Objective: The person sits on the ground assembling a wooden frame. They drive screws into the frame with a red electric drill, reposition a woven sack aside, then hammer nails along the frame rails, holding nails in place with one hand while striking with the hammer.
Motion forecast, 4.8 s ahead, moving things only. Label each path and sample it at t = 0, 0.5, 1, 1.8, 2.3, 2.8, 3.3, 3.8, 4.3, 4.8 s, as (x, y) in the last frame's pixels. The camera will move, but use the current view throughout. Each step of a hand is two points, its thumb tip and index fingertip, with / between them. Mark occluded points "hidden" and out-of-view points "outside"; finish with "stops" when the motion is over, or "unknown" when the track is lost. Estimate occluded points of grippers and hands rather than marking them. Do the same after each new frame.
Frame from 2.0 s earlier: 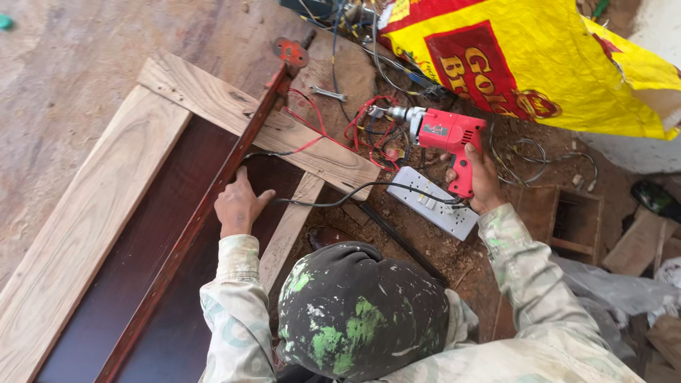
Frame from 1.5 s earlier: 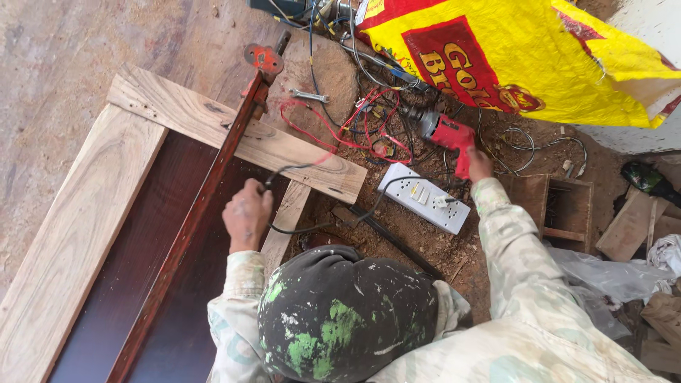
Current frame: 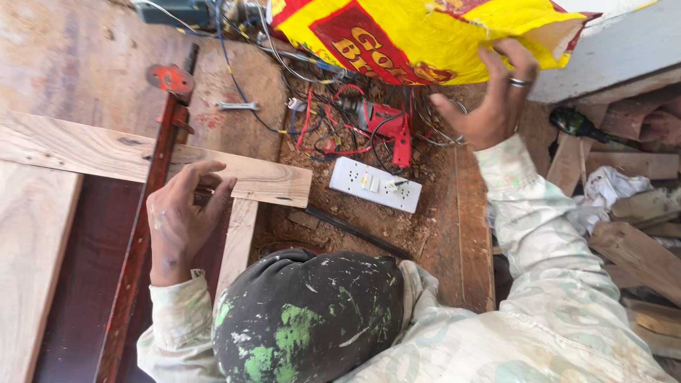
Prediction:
yellow and red woven sack: (426, 37) (402, 63) (384, 83) (382, 82) (361, 83) (393, 45) (394, 67) (410, 68) (382, 60) (356, 39)
left hand: (233, 181)/(217, 163) (203, 177)/(182, 161) (217, 177)/(199, 157) (313, 169)/(302, 156) (273, 146)/(260, 135) (285, 158)/(291, 130) (302, 142)/(296, 90) (316, 132)/(302, 50) (319, 150)/(302, 70) (316, 141)/(318, 84)
right hand: (437, 100)/(487, 57) (415, 138)/(415, 124) (381, 179)/(381, 163) (354, 165)/(361, 155) (424, 159)/(412, 106) outside (386, 127)/(386, 118) (392, 124)/(371, 107) (335, 42)/(331, 28) (312, 36)/(310, 26)

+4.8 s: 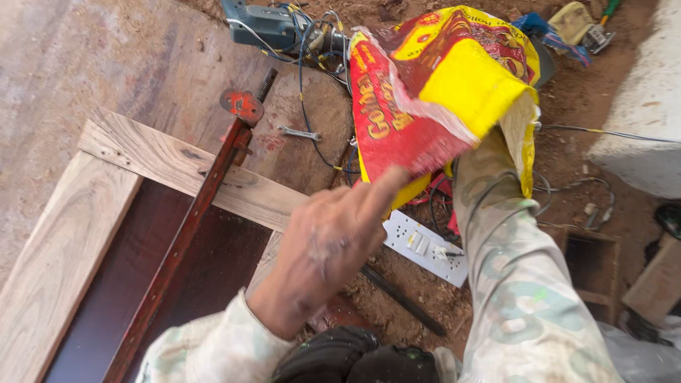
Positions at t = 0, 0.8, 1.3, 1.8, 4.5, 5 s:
yellow and red woven sack: (442, 96) (495, 127) (485, 152) (516, 165) (461, 210) (461, 210)
wooden-handled ball-peen hammer: hidden hidden hidden (594, 305) outside outside
left hand: (376, 223)/(394, 169) (414, 233)/(418, 182) (417, 235)/(395, 162) (402, 219)/(371, 136) outside unknown
right hand: (393, 79)/(393, 67) (399, 144)/(392, 132) (429, 213)/(414, 200) outside (535, 230)/(559, 227) (626, 244)/(625, 241)

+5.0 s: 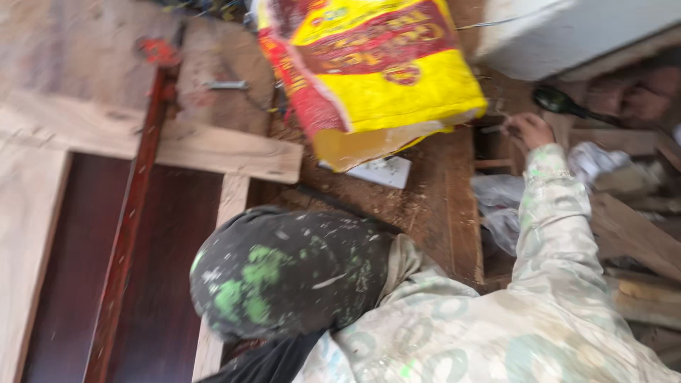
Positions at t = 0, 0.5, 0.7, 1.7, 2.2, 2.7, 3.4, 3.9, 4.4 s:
wooden-handled ball-peen hammer: outside outside (117, 253) (150, 105) (92, 186) (82, 262) (36, 208) outside (41, 136)
bunch of nails: (496, 128) (494, 80) (251, 101) (97, 149) hidden hidden hidden hidden hidden
right hand: (510, 111)/(509, 110) (542, 64)/(544, 57) (308, 78)/(322, 62) (82, 164)/(74, 131) (467, 80)/(468, 87) (467, 143)/(477, 141) (468, 148)/(471, 142) unknown

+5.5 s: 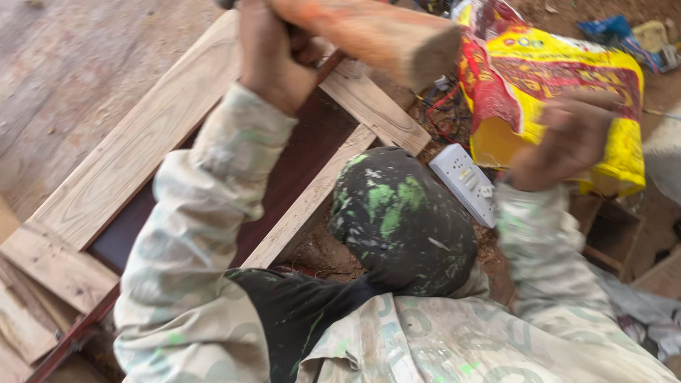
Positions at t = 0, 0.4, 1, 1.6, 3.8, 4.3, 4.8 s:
wooden-handled ball-peen hammer: (340, 23) (248, 9) (186, 6) (192, 2) hidden (276, 20) (312, 37)
bunch of nails: hidden hidden (235, 58) (235, 55) hidden hidden (287, 64)
left hand: outside/(285, 11) outside outside/(190, 4) outside unknown

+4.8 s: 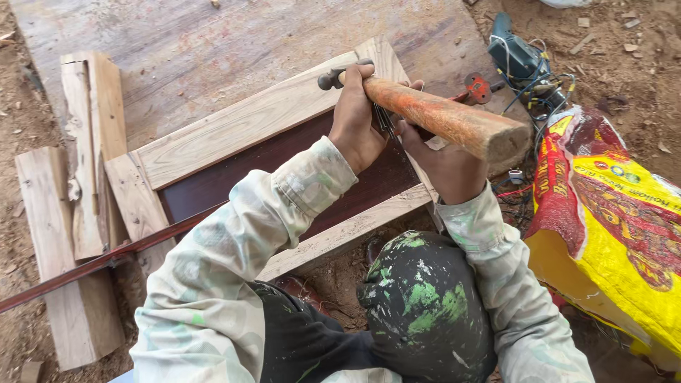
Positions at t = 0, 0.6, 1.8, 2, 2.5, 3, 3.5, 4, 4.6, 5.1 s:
wooden-handled ball-peen hammer: (415, 104) (447, 100) (432, 123) (419, 155) (479, 171) (476, 262) (472, 268) (470, 254) (489, 275) (520, 275)
bunch of nails: (383, 119) (406, 119) hidden hidden hidden hidden hidden hidden hidden hidden
single steel nail: hidden hidden hidden hidden hidden (417, 193) (433, 200) (431, 192) (429, 204) (433, 204)
left hand: (364, 63)/(403, 79) (387, 66)/(408, 81) (392, 82)/(399, 107) (405, 102)/(402, 125) (414, 130)/(421, 144) (433, 189)/(424, 200) (433, 196)/(447, 188) (434, 192)/(440, 184) (427, 204)/(437, 196) (427, 203)/(437, 196)
right hand: (403, 125)/(414, 102) (415, 116)/(432, 101) (522, 119)/(487, 106) (433, 151)/(422, 119) (472, 212)/(474, 168) (472, 293)/(482, 280) (468, 293)/(475, 283) (468, 276)/(477, 271) (476, 278)/(481, 271) (492, 277)/(500, 266)

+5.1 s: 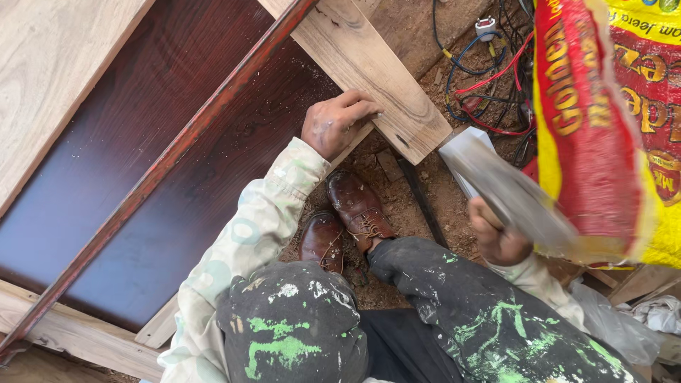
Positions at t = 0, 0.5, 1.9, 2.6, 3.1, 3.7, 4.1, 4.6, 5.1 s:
wooden-handled ball-peen hammer: (505, 202) (430, 161) (432, 157) (605, 282) (481, 167) (444, 172) (636, 264) (452, 164) (626, 308)
left hand: (367, 121)/(378, 109) (360, 121)/(376, 106) (374, 139)/(348, 101) (376, 142)/(347, 105) (376, 146)/(347, 105) (376, 145)/(350, 105) (380, 150)/(353, 105) (377, 150)/(352, 106) (378, 152)/(355, 111)
right hand: (470, 212)/(478, 192) (442, 192)/(453, 181) (452, 191)/(460, 177) (502, 219)/(507, 191) (470, 205)/(476, 187) (446, 202)/(456, 188) (655, 280)/outside (454, 200)/(460, 188) (517, 227)/(522, 205)

